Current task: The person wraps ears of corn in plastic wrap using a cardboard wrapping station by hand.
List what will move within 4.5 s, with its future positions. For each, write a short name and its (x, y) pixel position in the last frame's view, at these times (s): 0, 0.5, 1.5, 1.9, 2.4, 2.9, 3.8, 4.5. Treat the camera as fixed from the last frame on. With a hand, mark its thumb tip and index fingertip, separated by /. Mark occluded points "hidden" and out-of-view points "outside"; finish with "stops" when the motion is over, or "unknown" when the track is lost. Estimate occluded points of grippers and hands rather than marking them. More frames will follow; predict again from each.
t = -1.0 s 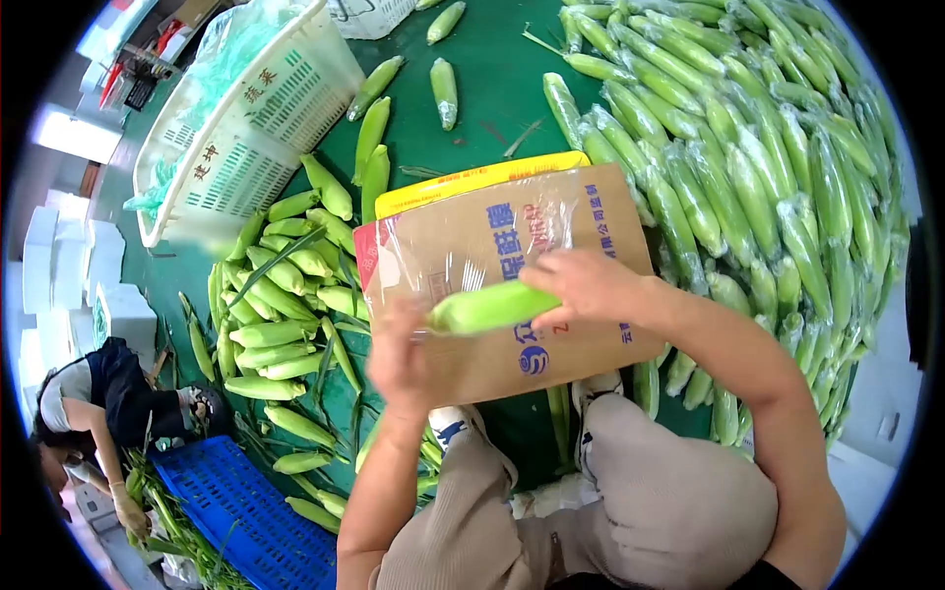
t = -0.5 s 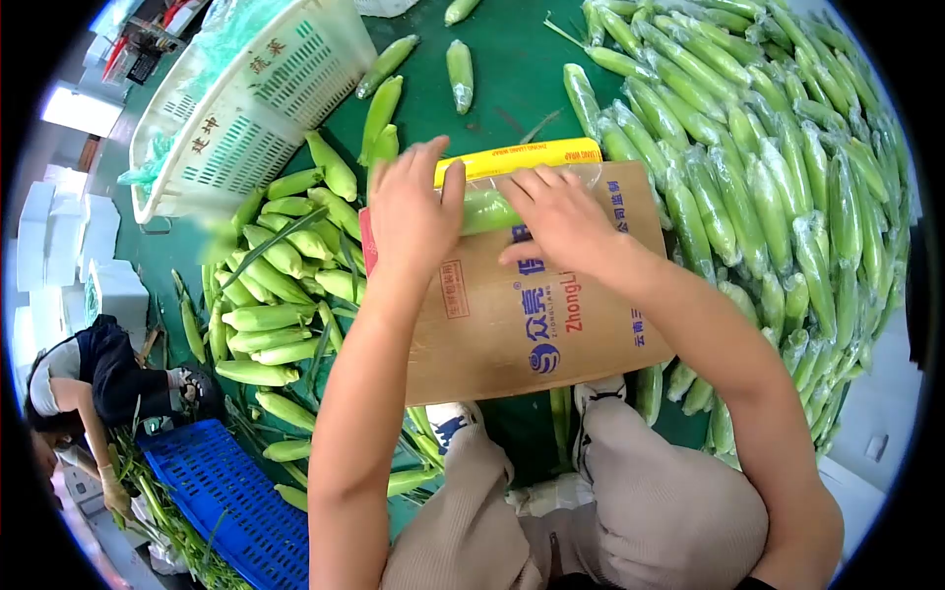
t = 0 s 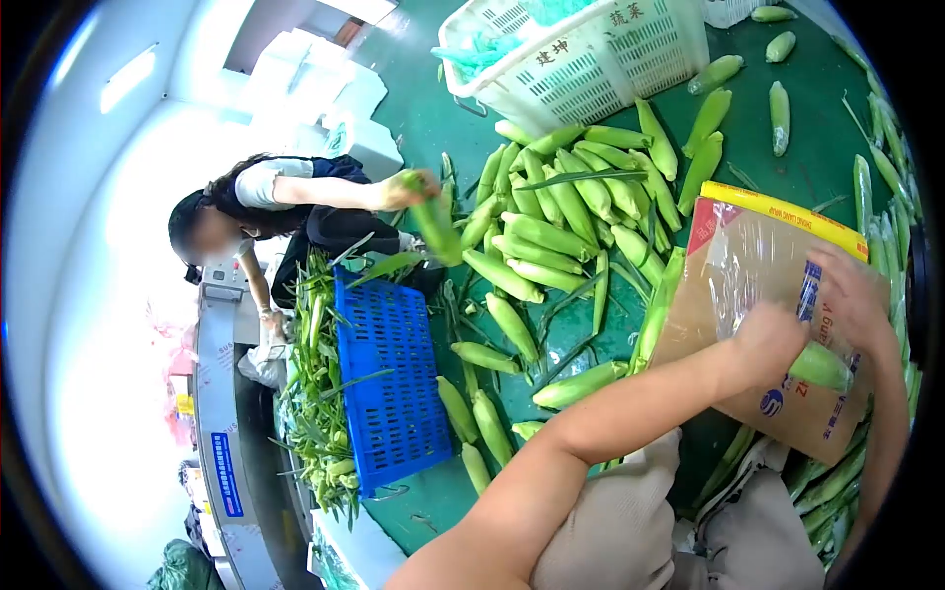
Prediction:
green ear of corn: (812, 364) (694, 511) hidden hidden hidden hidden hidden hidden
green ear of corn with a loose leaf: hidden hidden hidden hidden (632, 323) (506, 251) (815, 307) (806, 288)
clear plastic wrap sheet: (760, 273) (750, 296) (763, 295) (763, 295) (763, 295) (763, 295) (777, 281) (740, 283)
left hand: (779, 362)/(785, 343) (654, 512)/(667, 498) (642, 275)/(629, 262) (676, 248)/(665, 238) (651, 307)/(640, 285) (525, 246)/(485, 250) (793, 318)/(816, 278) (721, 299)/(724, 287)
right hand: (821, 314)/(816, 271) (771, 412)/(769, 368) unknown

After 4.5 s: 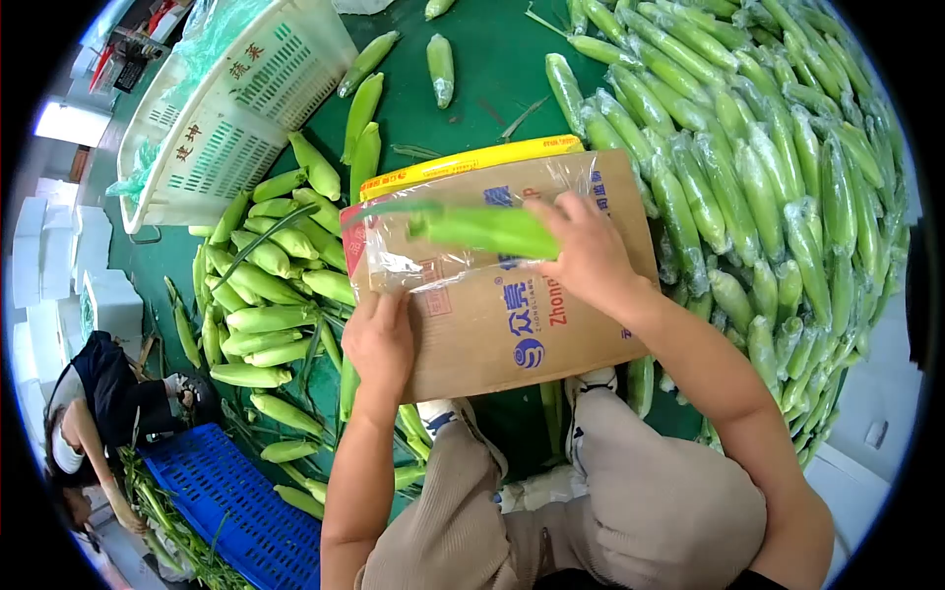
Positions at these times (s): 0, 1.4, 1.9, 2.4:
green ear of corn with a loose leaf: (492, 232) (501, 298) (501, 342) (455, 233)
clear plastic wrap sheet: (450, 251) (480, 236) (467, 252) (472, 202)
left hand: (402, 301)/(398, 289) (471, 313)/(454, 279) (477, 369)/(462, 341) (411, 180)/(387, 147)
right hand: (532, 265)/(528, 205) (524, 330)/(508, 275) (527, 366)/(516, 315) (498, 259)/(490, 202)

